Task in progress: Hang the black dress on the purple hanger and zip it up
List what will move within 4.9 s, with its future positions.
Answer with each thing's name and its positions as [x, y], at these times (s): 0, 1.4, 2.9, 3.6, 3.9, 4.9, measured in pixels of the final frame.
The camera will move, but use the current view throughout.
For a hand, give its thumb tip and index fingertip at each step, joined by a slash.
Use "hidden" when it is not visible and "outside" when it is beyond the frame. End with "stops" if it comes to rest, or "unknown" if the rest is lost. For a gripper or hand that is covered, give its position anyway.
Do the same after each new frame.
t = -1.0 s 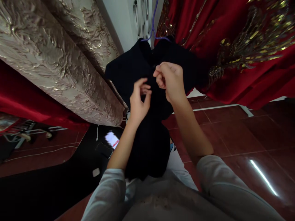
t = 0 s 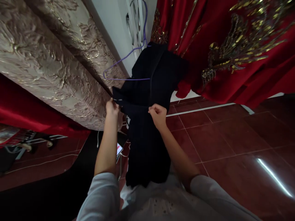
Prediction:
black dress: [147, 117] [145, 127] [152, 109] [146, 132] [143, 129] [147, 115]
purple hanger: [141, 52] [141, 52] [145, 42] [128, 92] [116, 99] [135, 47]
left hand: [116, 98]/[116, 99] [119, 116]/[116, 117] [114, 77]/[115, 78] [137, 101]/[137, 89] [115, 105]/[120, 102] [141, 109]/[144, 106]
right hand: [150, 109]/[152, 115] [157, 82]/[156, 82] [208, 46]/[194, 56] [160, 131]/[149, 119] unknown

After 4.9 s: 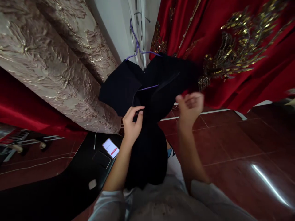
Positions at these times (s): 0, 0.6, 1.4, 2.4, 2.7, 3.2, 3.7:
black dress: [147, 117] [148, 117] [147, 113] [146, 118] [147, 123] [146, 135] [143, 127]
left hand: [142, 111]/[144, 108] [141, 121]/[135, 117] [148, 119]/[148, 121] [111, 78]/[113, 81] [125, 98]/[125, 102] [135, 100]/[144, 99] [128, 114]/[125, 112]
right hand: [178, 96]/[185, 98] [152, 120]/[150, 124] [147, 116]/[147, 121] [139, 99]/[143, 105] [153, 105]/[153, 109] [141, 105]/[139, 105] [146, 81]/[142, 77]

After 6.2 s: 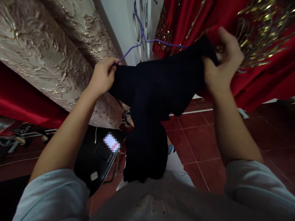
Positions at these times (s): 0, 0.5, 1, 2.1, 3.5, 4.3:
black dress: [148, 110] [148, 110] [150, 108] [144, 119] [147, 109] [148, 107]
purple hanger: [145, 43] [141, 40] [143, 40] [158, 52] [155, 41] [155, 41]
left hand: [119, 66]/[115, 63] [117, 61]/[108, 55] [120, 63]/[117, 66] unknown

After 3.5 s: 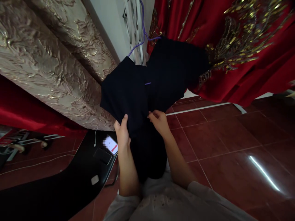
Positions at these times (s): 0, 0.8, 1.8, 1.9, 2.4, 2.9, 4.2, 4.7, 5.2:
black dress: [144, 110] [145, 108] [145, 115] [145, 115] [148, 123] [145, 131] [147, 113] [146, 113] [147, 111]
purple hanger: [146, 43] [146, 43] [146, 43] [146, 43] [146, 43] [146, 43] [145, 43] [140, 43] [142, 38]
left hand: [127, 114]/[125, 113] [149, 117]/[148, 117] [106, 60]/[108, 62] [98, 64]/[100, 69] [132, 98]/[131, 97] [141, 102]/[145, 104] [121, 69]/[122, 68] [121, 63]/[116, 57] [117, 69]/[117, 64]
right hand: [147, 111]/[150, 119] [149, 79]/[150, 87] [144, 88]/[147, 93] [143, 91]/[146, 96] [151, 95]/[153, 97] [144, 96]/[146, 98] [194, 62]/[206, 48] unknown

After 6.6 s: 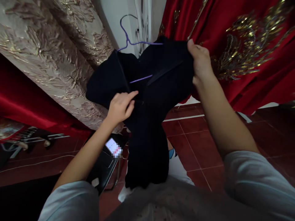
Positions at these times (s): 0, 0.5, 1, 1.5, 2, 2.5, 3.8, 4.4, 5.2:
black dress: [147, 114] [149, 118] [152, 115] [151, 115] [151, 115] [150, 112] [150, 121] [149, 131] [150, 129]
purple hanger: [131, 47] [146, 60] stops
left hand: [133, 102]/[136, 93] [146, 111]/[143, 114] [151, 121]/[147, 119] [151, 124]/[152, 127] [149, 124]/[152, 125] [151, 120]/[152, 121] [124, 100]/[123, 100] [133, 116]/[134, 117] [133, 117]/[131, 114]
right hand: [187, 38]/[183, 50] [192, 94]/[198, 88] [155, 118]/[156, 126] [152, 122]/[154, 129] [153, 123]/[155, 126] [153, 113]/[153, 117] [147, 105]/[150, 107] [142, 116]/[143, 116] [161, 89]/[160, 85]

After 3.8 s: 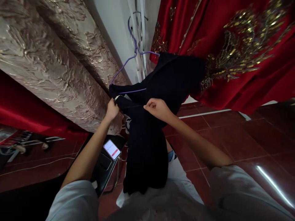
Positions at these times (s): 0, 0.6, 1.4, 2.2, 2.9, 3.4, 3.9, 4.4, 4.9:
black dress: [147, 123] [146, 133] [148, 131] [145, 128] [149, 115] [150, 112] [147, 122] [139, 148] [147, 113]
purple hanger: [138, 61] [138, 61] [138, 61] [142, 64] [137, 53] [138, 57] [112, 81] [133, 103] [156, 42]
left hand: [121, 102]/[120, 102] [130, 118]/[131, 119] [130, 119]/[128, 116] [112, 82]/[114, 71] [109, 72]/[104, 71] [116, 73]/[110, 73] [116, 70]/[119, 78] [149, 82]/[155, 71] [118, 88]/[123, 88]
right hand: [144, 106]/[147, 109] [139, 118]/[141, 118] [157, 90]/[156, 86] [160, 92]/[161, 89] unknown

